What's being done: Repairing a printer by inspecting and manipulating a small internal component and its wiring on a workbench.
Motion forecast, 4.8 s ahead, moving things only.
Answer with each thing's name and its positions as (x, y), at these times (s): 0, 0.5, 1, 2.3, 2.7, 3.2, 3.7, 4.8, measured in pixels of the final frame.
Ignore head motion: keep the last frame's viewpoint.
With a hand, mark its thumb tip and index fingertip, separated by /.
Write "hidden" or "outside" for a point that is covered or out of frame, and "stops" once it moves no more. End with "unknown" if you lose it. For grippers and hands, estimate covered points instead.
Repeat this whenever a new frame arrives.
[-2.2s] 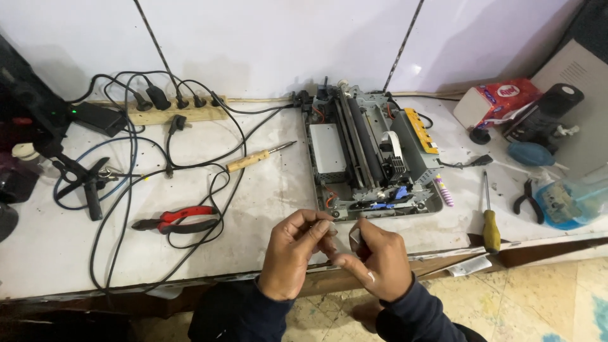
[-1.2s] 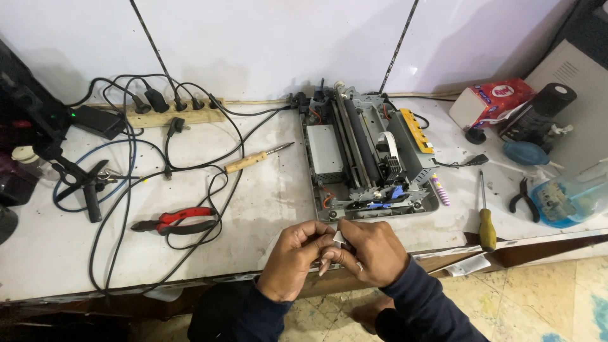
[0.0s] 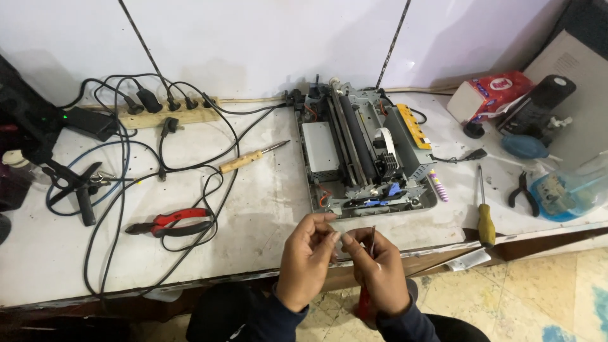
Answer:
red-handled utility knife: (368, 269) (354, 255) (353, 248) (363, 263) (373, 262) (371, 257) (352, 251) (348, 253)
small translucent plastic part: (339, 237) (329, 218) (332, 214) (334, 216) (330, 225) (339, 239) (342, 255) (341, 250)
left hand: (336, 233)/(337, 221) (315, 225)/(319, 218) (318, 234)/(325, 215) (315, 228)/(329, 216) (328, 228)/(332, 224) (337, 239)/(340, 240) (342, 246)/(344, 252) (340, 240)/(341, 245)
right hand: (345, 236)/(347, 244) (338, 216)/(337, 225) (340, 211)/(343, 224) (351, 222)/(349, 234) (384, 240)/(356, 254) (348, 266)/(359, 259) (332, 266)/(359, 259) (329, 263)/(356, 255)

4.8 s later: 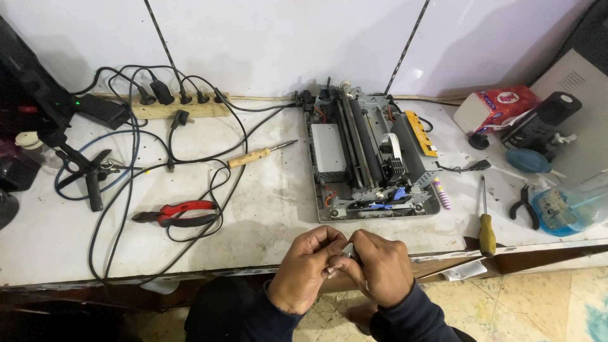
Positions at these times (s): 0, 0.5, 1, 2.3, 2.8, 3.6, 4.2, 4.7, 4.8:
red-handled utility knife: (351, 253) (352, 254) (369, 247) (356, 257) (367, 248) (358, 256) (366, 251) (381, 255) (385, 257)
small translucent plastic part: (345, 250) (346, 251) (355, 248) (350, 253) (356, 251) (352, 254) (356, 250) (355, 244) (355, 242)
right hand: (333, 261)/(359, 255) (333, 264)/(361, 256) (345, 257)/(370, 255) (342, 260)/(363, 260) (344, 258)/(369, 257) (342, 262)/(362, 257) (346, 258)/(370, 255) (357, 248)/(360, 250) (362, 244)/(361, 250)

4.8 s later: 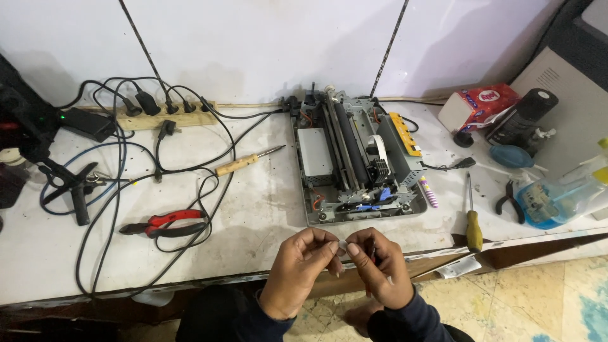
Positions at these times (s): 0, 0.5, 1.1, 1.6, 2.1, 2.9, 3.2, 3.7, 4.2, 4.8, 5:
red-handled utility knife: (372, 258) (370, 270) (355, 259) (355, 262) (358, 258) (373, 269) (367, 263) (353, 264) (357, 266) (368, 256) (377, 261)
small translucent plastic part: (343, 245) (342, 245) (345, 260) (347, 264) (348, 256) (345, 252) (344, 256) (347, 268) (349, 268) (352, 255) (350, 247)
left hand: (338, 245)/(339, 247) (340, 246)/(342, 248) (343, 254)/(340, 266) (346, 257)/(341, 270) (345, 250)/(343, 262) (341, 248)/(340, 263) (341, 252)/(341, 266) (343, 262)/(337, 277) (345, 263)/(340, 277) (346, 250)/(349, 266) (343, 246)/(352, 257)
right hand: (350, 247)/(350, 253) (351, 243)/(351, 254) (334, 273)/(353, 266) (337, 274)/(354, 270) (339, 264)/(358, 263) (371, 248)/(349, 251) (353, 273)/(356, 265) (337, 279)/(356, 274) (340, 275)/(360, 275) (345, 265)/(364, 261) (352, 254)/(356, 248)

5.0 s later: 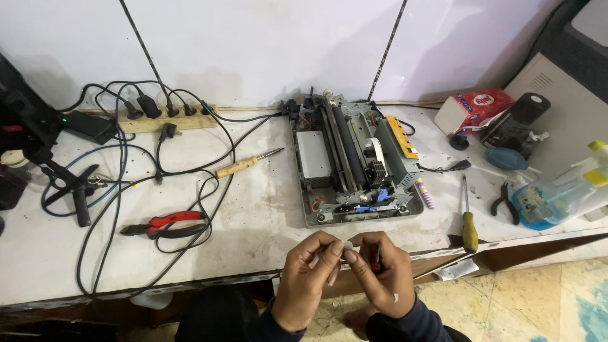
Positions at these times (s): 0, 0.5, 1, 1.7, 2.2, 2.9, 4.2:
red-handled utility knife: (374, 260) (381, 267) (366, 265) (354, 265) (355, 264) (357, 266) (362, 269)
small translucent plastic part: (348, 246) (348, 246) (346, 261) (348, 268) stops
left hand: (341, 245)/(349, 256) (333, 247)/(339, 243) (342, 257)/(340, 270) (342, 264)/(336, 278) (344, 265)/(338, 279) (345, 265)/(340, 278) (343, 260)/(344, 275)
right hand: (349, 253)/(354, 248) (356, 248)/(358, 257) (343, 276)/(360, 270) (338, 280)/(357, 273) (339, 280)/(358, 273) (341, 280)/(361, 272) (340, 282)/(364, 266)

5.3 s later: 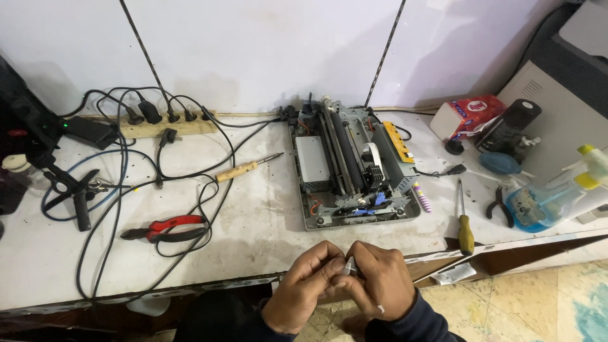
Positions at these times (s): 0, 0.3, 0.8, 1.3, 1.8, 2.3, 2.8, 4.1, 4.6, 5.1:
red-handled utility knife: (352, 267) (354, 268) (375, 268) (379, 270) (357, 270) (357, 272) (359, 269) (360, 265) (360, 268) (378, 267)
small translucent plastic part: (345, 270) (347, 268) (345, 252) (347, 259) (350, 274) (351, 275) (353, 274) (353, 269) (354, 269) (345, 258)
left hand: (342, 260)/(342, 273) (342, 258)/(342, 272) (338, 251)/(343, 258) (343, 257)/(344, 270) (344, 268)/(342, 283) (346, 268)/(343, 285) (346, 267)/(342, 284) (347, 265)/(348, 280) (348, 266)/(348, 282) (337, 255)/(340, 271)
right hand: (335, 282)/(359, 271) (341, 278)/(360, 271) (345, 261)/(352, 255) (353, 264)/(353, 262) (339, 288)/(356, 278) (342, 288)/(357, 278) (346, 287)/(364, 273) (351, 280)/(364, 270) (350, 279)/(362, 272) (353, 264)/(352, 258)

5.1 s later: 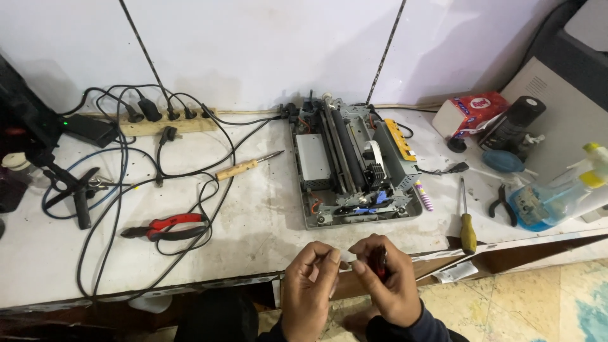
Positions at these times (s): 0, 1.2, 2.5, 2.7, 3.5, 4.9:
red-handled utility knife: (380, 266) (369, 268) (361, 265) (359, 265) (366, 265) (358, 264)
small translucent plastic part: (347, 256) (342, 261) (352, 269) stops
left hand: (338, 253)/(341, 270) (336, 256)/(341, 271) (345, 265)/(343, 285) (346, 265)/(341, 285) (344, 262)/(348, 278) (343, 264)/(341, 279)
right hand: (355, 263)/(354, 256) (355, 276)/(356, 271) (346, 281)/(364, 271) (348, 283)/(365, 271) (346, 282)/(364, 266) (342, 279)/(362, 275)

